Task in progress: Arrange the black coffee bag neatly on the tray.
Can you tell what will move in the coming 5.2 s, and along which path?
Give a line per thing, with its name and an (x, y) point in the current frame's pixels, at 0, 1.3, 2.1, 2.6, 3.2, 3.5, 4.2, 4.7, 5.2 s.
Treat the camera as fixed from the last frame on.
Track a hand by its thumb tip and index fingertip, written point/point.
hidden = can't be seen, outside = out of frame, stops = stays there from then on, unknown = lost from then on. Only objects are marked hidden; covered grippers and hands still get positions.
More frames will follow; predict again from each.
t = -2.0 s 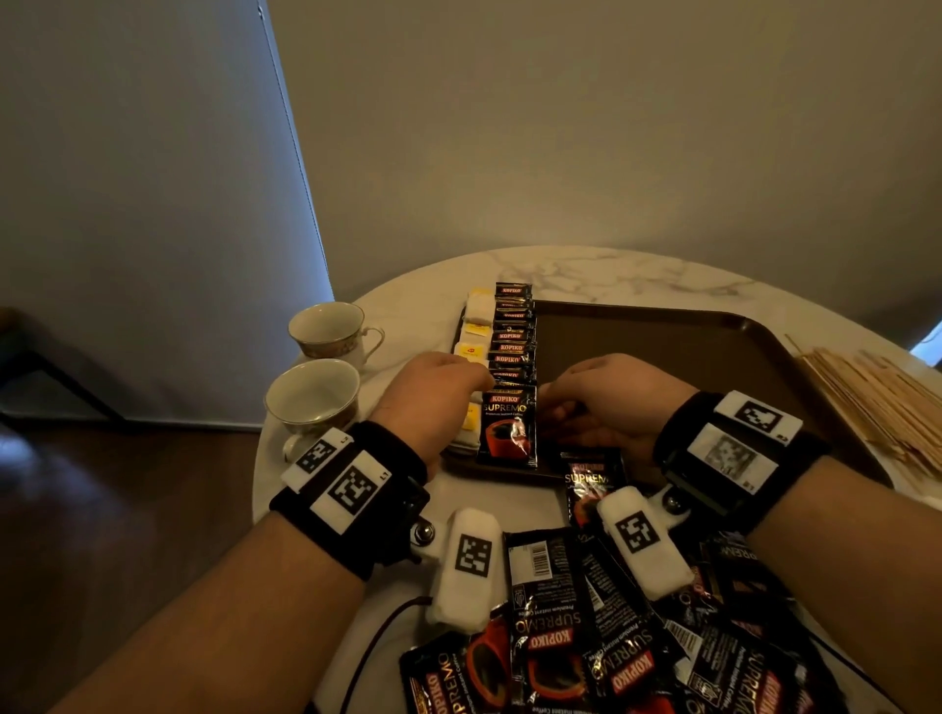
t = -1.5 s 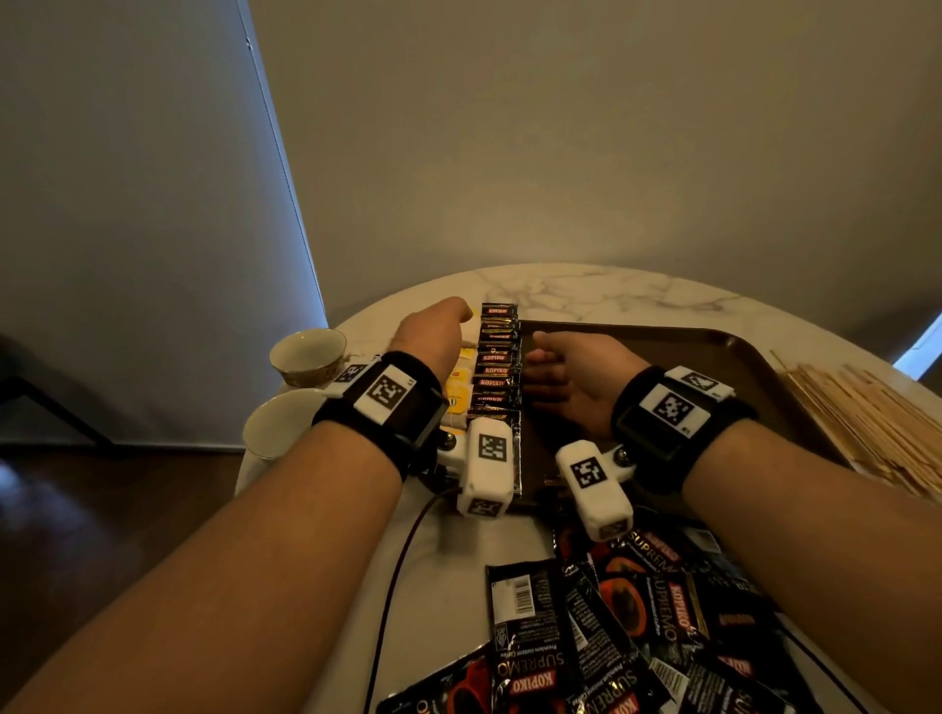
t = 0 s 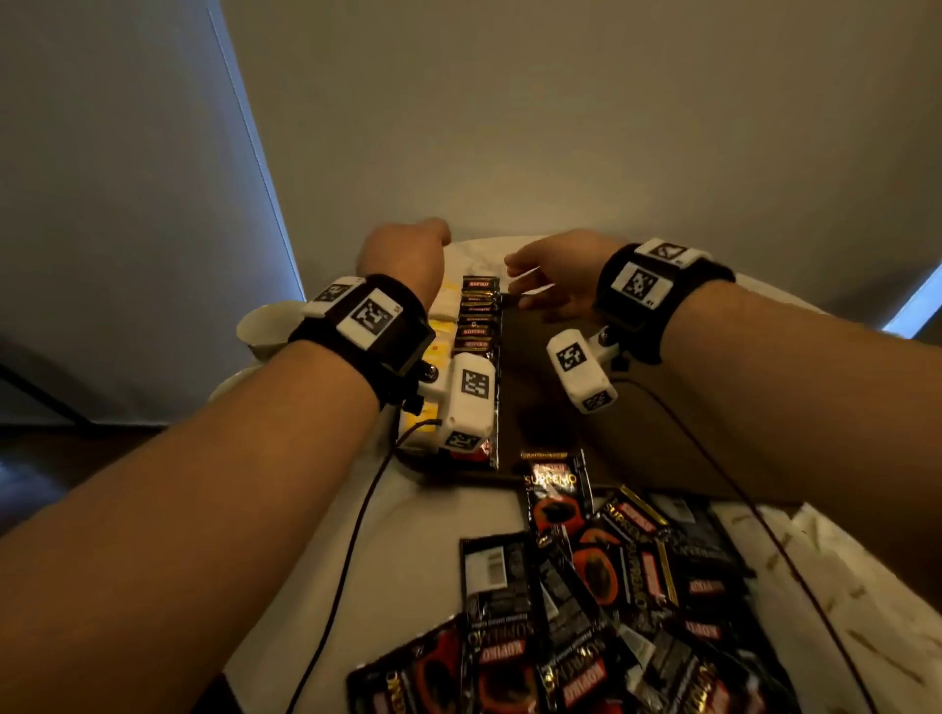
bunch of black coffee sachets: (567, 618) (517, 633) (480, 502) (525, 408) (588, 313) (599, 313) (523, 330) (509, 293) (481, 276)
left hand: (448, 230)/(452, 239) outside/(439, 543) (459, 529)/(421, 486) (466, 433)/(428, 399) (540, 454)/(514, 393) (531, 497)/(548, 478) (524, 327)/(513, 276) (531, 285)/(498, 242) (473, 269)/(456, 256)
right hand: (508, 263)/(508, 281) outside/(462, 579) (465, 560)/(449, 494) (511, 444)/(513, 411) (570, 342)/(578, 324) (591, 337)/(594, 332) (530, 364)/(515, 354) (526, 326)/(507, 305) (543, 299)/(522, 268)

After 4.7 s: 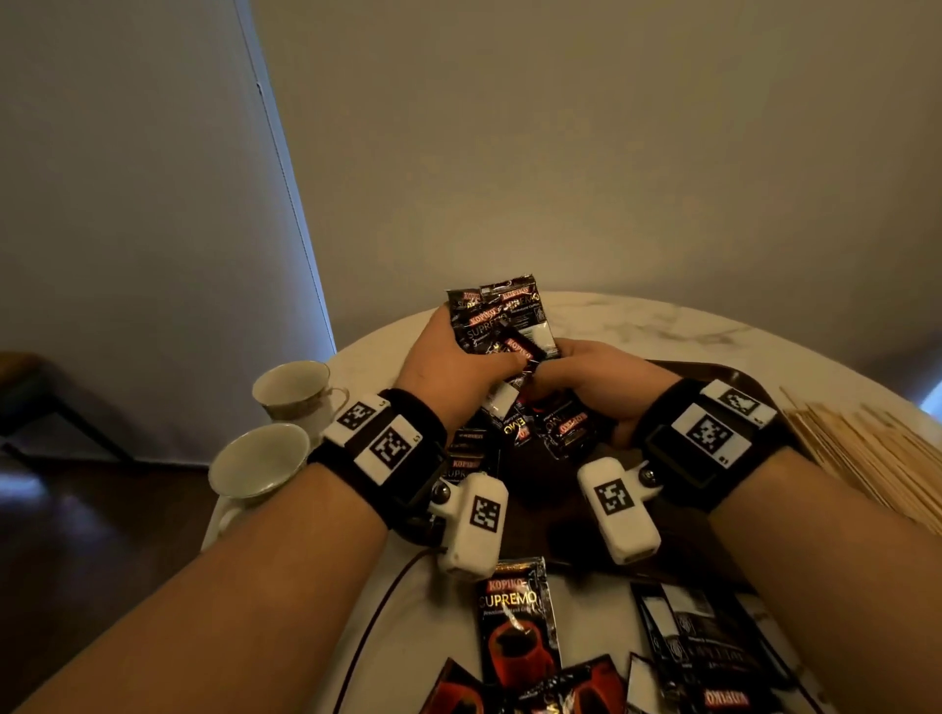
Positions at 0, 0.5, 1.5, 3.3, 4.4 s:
bunch of black coffee sachets: (512, 358) (486, 338) (496, 342) (490, 351) (439, 331)
black Kopiko coffee sachet: hidden hidden hidden (525, 300) (523, 339)
left hand: (529, 353)/(499, 310) (476, 335)/(462, 320) (483, 347)/(491, 343) (521, 368)/(534, 343) (481, 357)/(473, 336)
right hand: (526, 393)/(508, 370) (545, 365)/(525, 334) (516, 349)/(500, 287) (539, 314)/(519, 302) (515, 327)/(539, 335)

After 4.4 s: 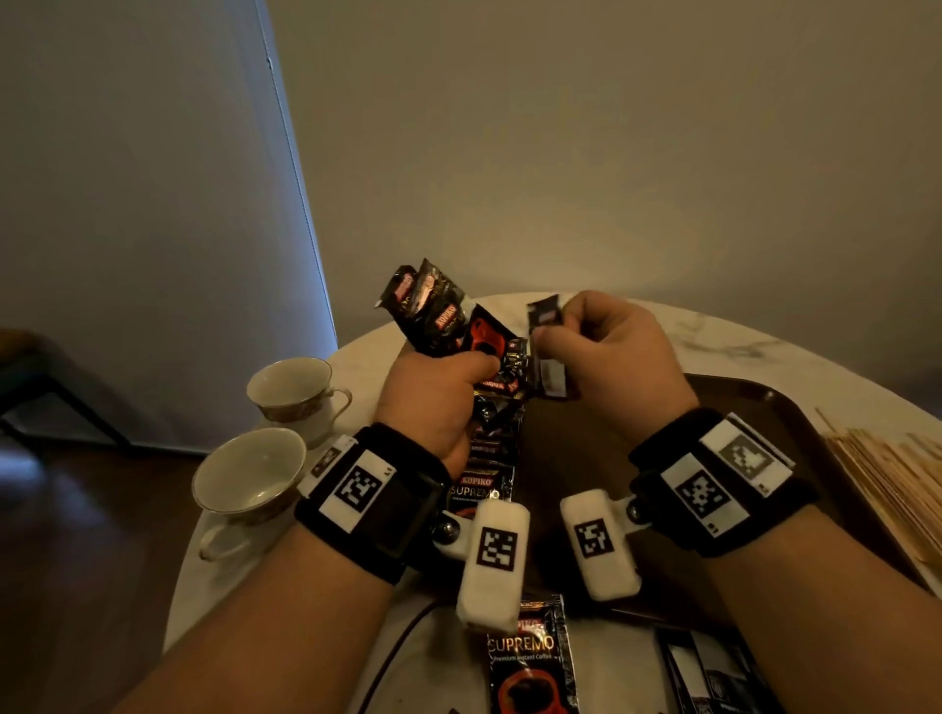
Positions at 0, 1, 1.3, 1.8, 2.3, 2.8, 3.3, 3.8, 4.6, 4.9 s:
bunch of black coffee sachets: (453, 333) (460, 339) (443, 338) (410, 327) (415, 332) (421, 334) (468, 344) (444, 342) (463, 345) (459, 342)
black Kopiko coffee sachet: (548, 347) (536, 344) (527, 325) (557, 361) (546, 357) (546, 357) hidden hidden hidden hidden
black Kopiko coffee sachet: hidden hidden hidden hidden hidden hidden (511, 352) (537, 327) (548, 355) (541, 360)
left hand: (499, 364)/(490, 340) (521, 387)/(515, 353) (493, 363)/(481, 350) (459, 349)/(439, 334) (460, 349)/(440, 338) (466, 355)/(448, 344) (522, 381)/(517, 365) (479, 335)/(471, 339) (518, 398)/(511, 361) (506, 396)/(501, 375)
right hand: (538, 333)/(567, 344) (550, 319)/(539, 329) (553, 353)/(552, 343) (572, 373)/(579, 374) (559, 371)/(569, 380) (564, 367)/(573, 377) (525, 356)/(534, 358) (536, 357)/(532, 334) (523, 363)/(522, 337) (561, 323)/(541, 334)

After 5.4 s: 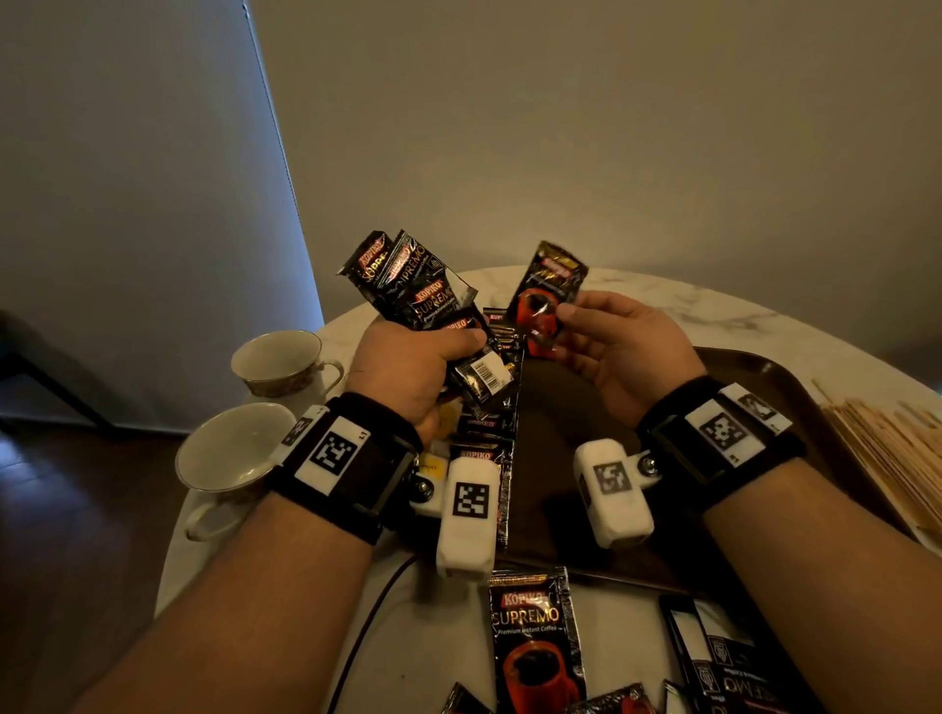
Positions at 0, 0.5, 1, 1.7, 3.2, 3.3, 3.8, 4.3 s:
bunch of black coffee sachets: (431, 305) (418, 302) (417, 301) (433, 311) (480, 318) (480, 320) (469, 317) (432, 314)
black Kopiko coffee sachet: (545, 297) (551, 342) (542, 345) stops
black Kopiko coffee sachet: hidden hidden hidden (497, 367) (524, 329) (532, 338) (540, 332) (566, 279)
left hand: (482, 338)/(466, 327) (468, 328)/(452, 317) (467, 324)/(452, 315) (494, 324)/(482, 327) (528, 371)/(538, 339) (522, 384)/(541, 345) (520, 367)/(522, 345) (478, 324)/(471, 324)
right hand: (561, 314)/(566, 305) (573, 350)/(576, 352) (560, 350)/(569, 355) (528, 362)/(523, 368) (527, 342)/(542, 301) (533, 350)/(542, 293) (572, 293)/(550, 310) (583, 316)/(585, 296)

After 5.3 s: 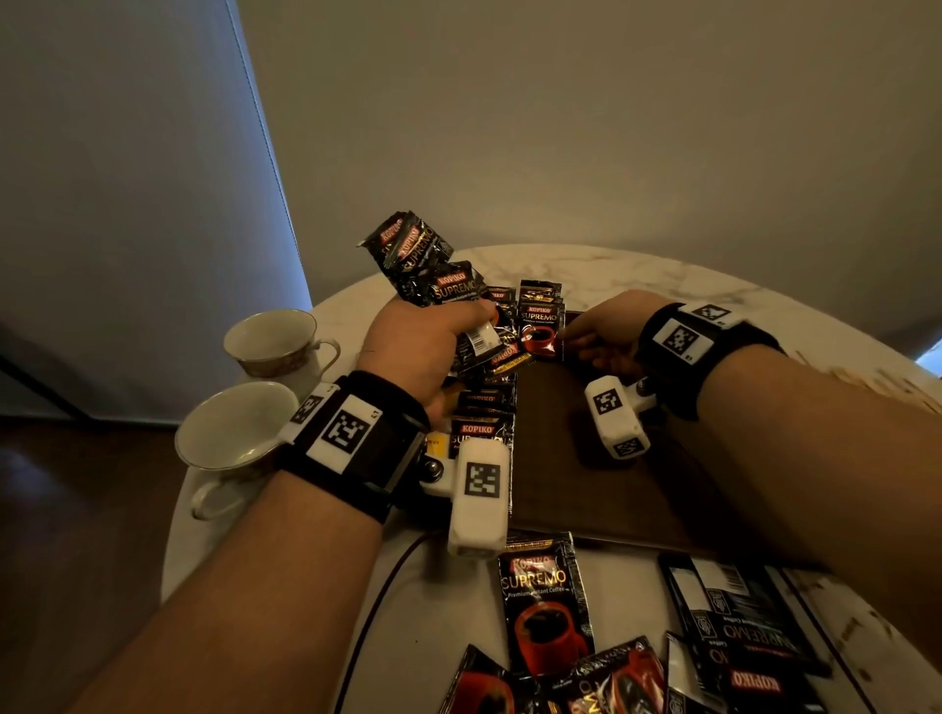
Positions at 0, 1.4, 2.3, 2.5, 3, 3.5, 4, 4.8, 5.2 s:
bunch of black coffee sachets: (440, 286) (471, 314) (474, 302) (475, 304) (448, 299) (431, 289) (436, 293) (473, 308) (480, 309)
black Kopiko coffee sachet: (540, 331) hidden hidden hidden (552, 308) stops
black Kopiko coffee sachet: hidden (565, 309) (549, 323) (545, 315) (562, 279) (544, 341) (542, 343) hidden hidden
left hand: (490, 310)/(481, 301) (509, 323)/(512, 307) (532, 336)/(526, 314) (529, 339)/(513, 309) (490, 310)/(474, 294) (472, 306)/(452, 284) (476, 309)/(454, 286) (517, 320)/(514, 303) (514, 335)/(510, 290)
right hand: (560, 336)/(571, 336) (548, 292)/(569, 297) (553, 318)/(535, 300) (562, 287)/(552, 291) (576, 304)/(584, 294) (565, 349)/(568, 345) (564, 346)/(568, 350) (548, 322)/(538, 317) (540, 298)/(546, 322)

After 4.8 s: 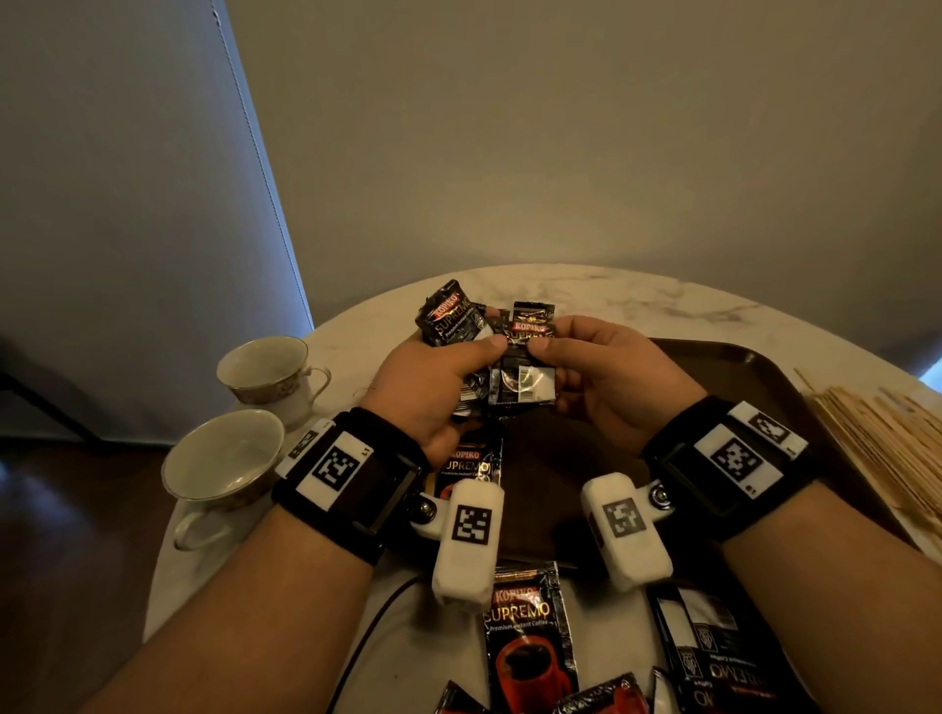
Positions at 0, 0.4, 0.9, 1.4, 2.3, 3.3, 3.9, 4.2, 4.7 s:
bunch of black coffee sachets: (459, 333) (466, 334) (461, 324) (472, 338) (425, 322) (456, 331) (441, 322) (458, 329) (464, 330)
black Kopiko coffee sachet: (527, 361) (527, 351) (526, 345) (534, 359) (535, 379) hidden hidden hidden hidden
black Kopiko coffee sachet: hidden hidden hidden hidden hidden (519, 345) (543, 369) (536, 368) (531, 353)
left hand: (502, 345)/(501, 327) (500, 359)/(496, 315) (525, 357)/(510, 326) (523, 389)/(512, 345) (462, 336)/(444, 302) (510, 347)/(502, 326) (483, 368)/(484, 318) (518, 367)/(501, 329) (517, 367)/(512, 324)
right hand: (533, 346)/(525, 341) (524, 323)/(530, 347) (520, 362)/(521, 318) (556, 315)/(538, 327) (555, 378)/(560, 378) (535, 374)/(542, 370) (573, 356)/(552, 321) (564, 347)/(560, 323) (563, 343)/(558, 332)

